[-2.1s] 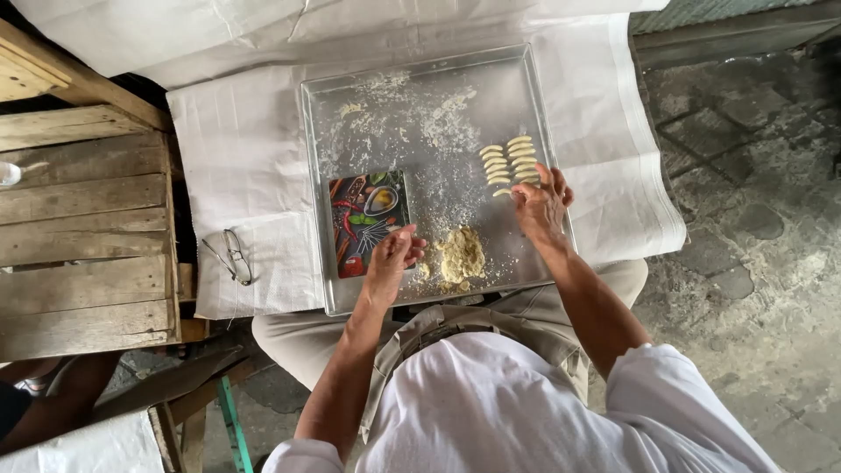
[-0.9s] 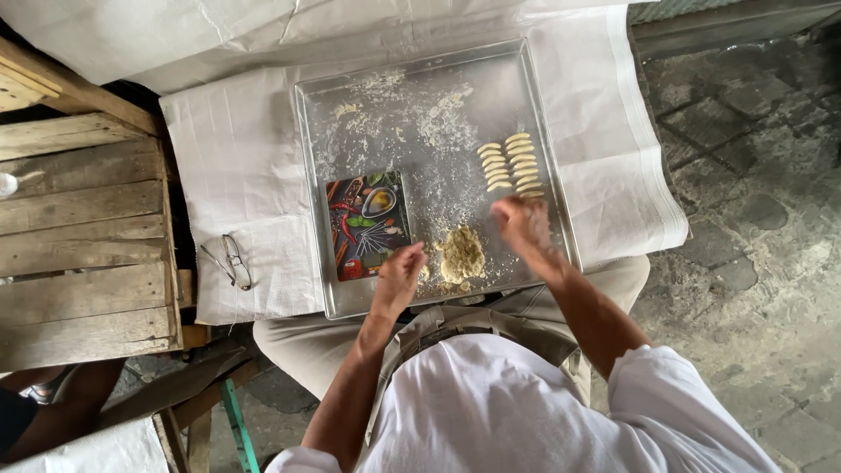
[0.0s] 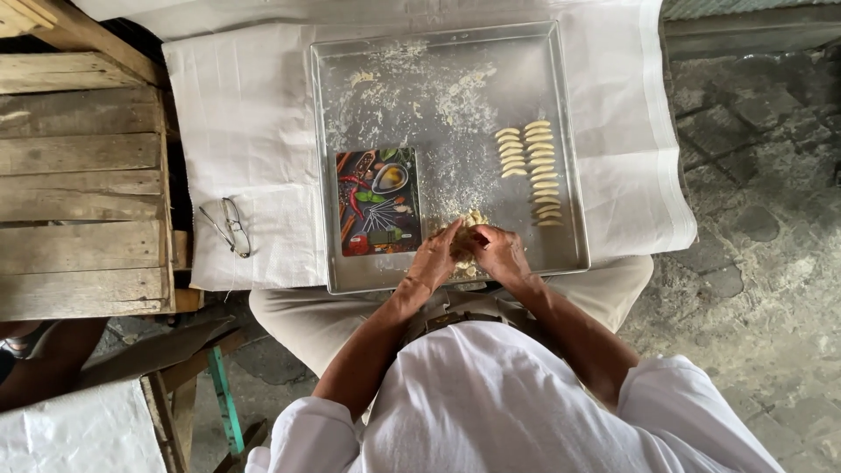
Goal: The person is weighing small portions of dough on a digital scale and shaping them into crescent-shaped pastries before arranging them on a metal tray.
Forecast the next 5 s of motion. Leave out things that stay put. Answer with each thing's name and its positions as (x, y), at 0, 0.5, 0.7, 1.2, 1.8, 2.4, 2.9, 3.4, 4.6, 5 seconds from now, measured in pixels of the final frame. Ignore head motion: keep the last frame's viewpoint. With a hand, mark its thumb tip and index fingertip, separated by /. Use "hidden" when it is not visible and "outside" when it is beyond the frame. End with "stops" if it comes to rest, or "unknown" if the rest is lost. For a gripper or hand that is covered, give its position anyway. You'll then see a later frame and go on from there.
small portion of dough: hidden hidden hidden hidden (486, 223) (466, 217) (461, 228) hidden (377, 192) (377, 192)
left hand: (459, 251)/(461, 234) (461, 241)/(463, 237) (455, 237)/(455, 234) (459, 237)/(460, 225) (454, 240)/(457, 225) (468, 218)/(465, 199) (468, 235)/(463, 213) (429, 214)/(433, 214) (329, 197)/(339, 188) (347, 189)/(353, 183)
right hand: (465, 244)/(468, 237) (465, 246)/(468, 238) (466, 251)/(469, 246) (466, 241)/(465, 236) (484, 226)/(485, 219) (470, 212)/(467, 207) (471, 229)/(463, 228) (470, 228)/(463, 228) (493, 229)/(492, 229) (491, 233)/(493, 229)

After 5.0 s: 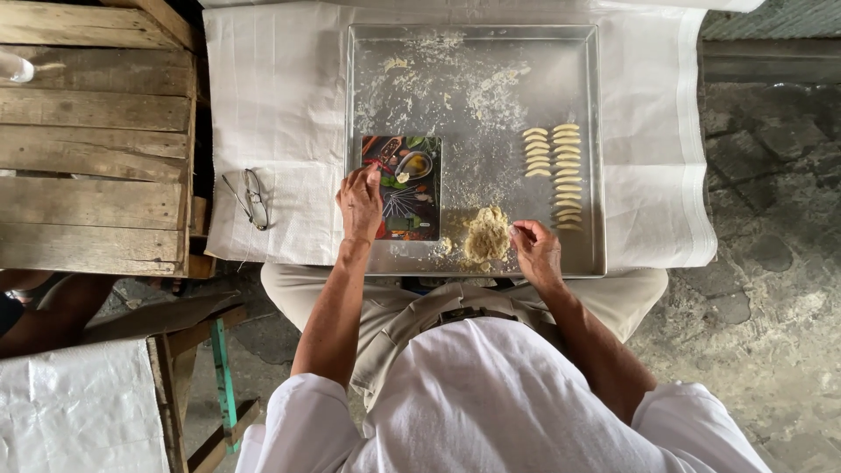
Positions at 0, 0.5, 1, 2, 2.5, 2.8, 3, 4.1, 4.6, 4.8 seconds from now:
small portion of dough: (402, 176) (402, 169) (483, 212) (486, 233) (487, 228) (496, 222) (501, 213) (478, 214) (493, 224) (493, 221)
left hand: (375, 170)/(380, 165) (410, 171)/(407, 165) (483, 216)/(478, 213) (497, 231)/(504, 237) (492, 227)/(501, 242) (498, 215)/(500, 240) (495, 214)/(500, 227) (480, 220)/(466, 225) (497, 231)/(497, 222) (497, 219)/(493, 222)
right hand: (512, 228)/(514, 225) (503, 235)/(498, 228) (488, 212)/(484, 203) (486, 249)/(475, 217) (490, 233)/(477, 209) (494, 223)/(487, 203) (507, 203)/(493, 201) (484, 214)/(480, 218) (489, 223)/(492, 237) (493, 215)/(489, 222)

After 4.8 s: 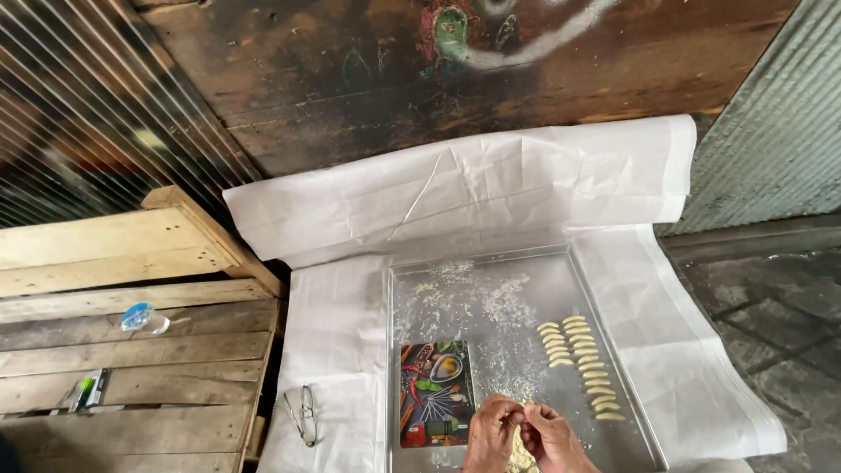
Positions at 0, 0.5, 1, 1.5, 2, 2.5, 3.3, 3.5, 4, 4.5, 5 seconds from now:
small portion of dough: (522, 413) (516, 407) (512, 395) (511, 398) (524, 401) (525, 401) (521, 403) (515, 401) (510, 417) stops
left hand: (523, 409)/(521, 413) (520, 411)/(519, 406) (511, 395)/(511, 401) (508, 400)/(516, 392) (517, 398)/(526, 405) (516, 396)/(523, 400) (508, 392)/(526, 405) (507, 398)/(515, 405) (502, 409)/(509, 421) (509, 405)/(509, 412) (507, 410)/(510, 411)
right hand: (524, 408)/(522, 416) (519, 410)/(513, 413) (513, 394)/(505, 395) (512, 400)/(505, 408) (522, 403)/(516, 385) (525, 401)/(523, 402) (521, 403)/(514, 404) (517, 407)/(509, 405) (511, 417)/(501, 397) (515, 424)/(511, 418) (521, 423)/(515, 417)

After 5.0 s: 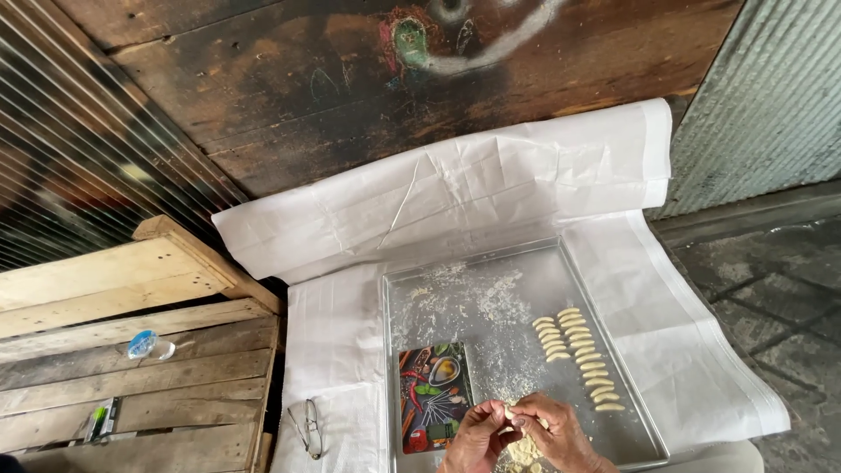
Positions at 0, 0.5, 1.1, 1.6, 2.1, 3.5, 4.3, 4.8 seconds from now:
small portion of dough: (510, 413) (505, 422) (504, 405) (502, 399) (513, 401) (504, 398) (512, 397) (503, 397)
left hand: (503, 407)/(506, 408) (498, 414)/(505, 416) (496, 401)/(507, 411) (506, 403)/(504, 379) (516, 401)/(523, 398) (501, 391)/(501, 405) (502, 398)/(512, 401) (496, 396)/(501, 397)
right hand: (514, 419)/(508, 414) (503, 424)/(501, 418) (506, 410)/(506, 408) (511, 409)/(502, 407) (515, 406)/(506, 400) (503, 402)/(503, 402) (512, 402)/(512, 399) (512, 398)/(501, 390)

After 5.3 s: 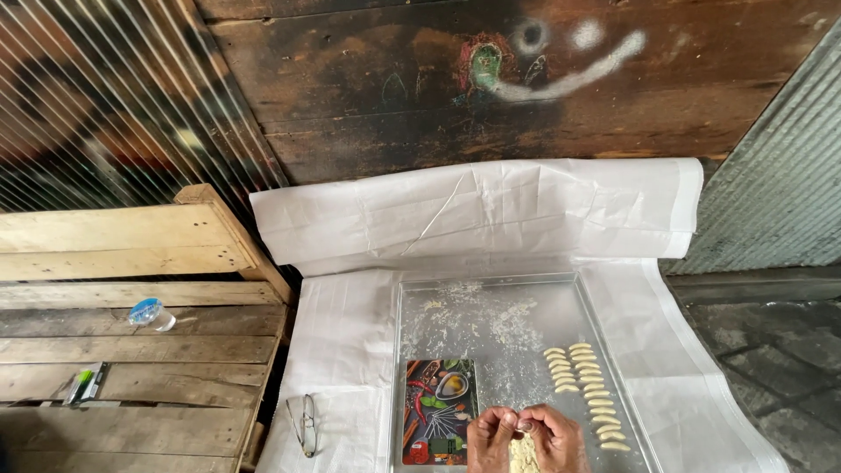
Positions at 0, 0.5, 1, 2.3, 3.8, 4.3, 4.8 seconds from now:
left hand: (512, 413)/(521, 419) (516, 413)/(516, 398) (514, 417)/(520, 428) (517, 422)/(518, 419) (513, 426)/(502, 399) (519, 439)/(511, 419) (508, 426)/(506, 413)
right hand: (522, 419)/(518, 418) (525, 420)/(514, 415) (518, 432)/(521, 429) (520, 423)/(519, 408) (514, 441)/(510, 417) (516, 441)/(532, 450) (516, 439)/(512, 424)

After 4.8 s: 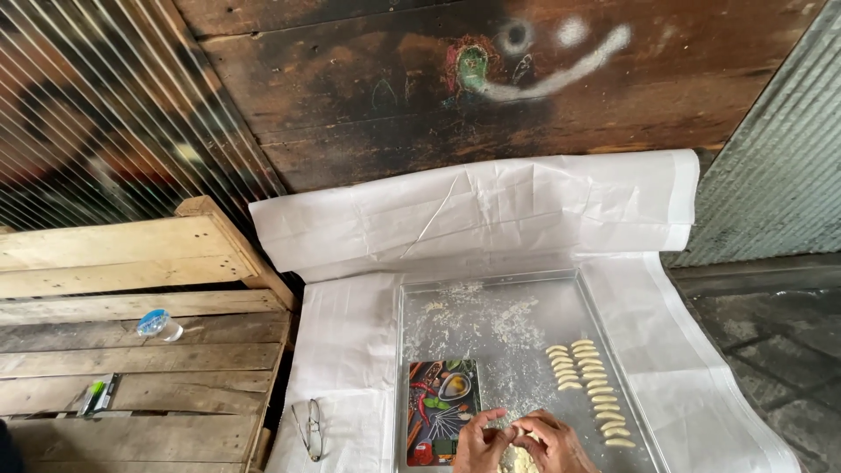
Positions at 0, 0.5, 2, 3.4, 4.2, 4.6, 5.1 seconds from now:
small portion of dough: (513, 426) (516, 424) (520, 347) (531, 402) (508, 429) (521, 416) (527, 419)
left hand: (510, 426)/(508, 413) (520, 430)/(523, 419) (514, 346)/(517, 348) (516, 395)/(532, 402) (516, 424)/(526, 437) (507, 407)/(531, 413) (519, 410)/(526, 422)
right hand: (519, 439)/(514, 424) (524, 425)/(513, 421) (528, 348)/(516, 346) (519, 410)/(522, 403) (514, 437)/(512, 426) (526, 411)/(523, 412) (528, 418)/(519, 400)

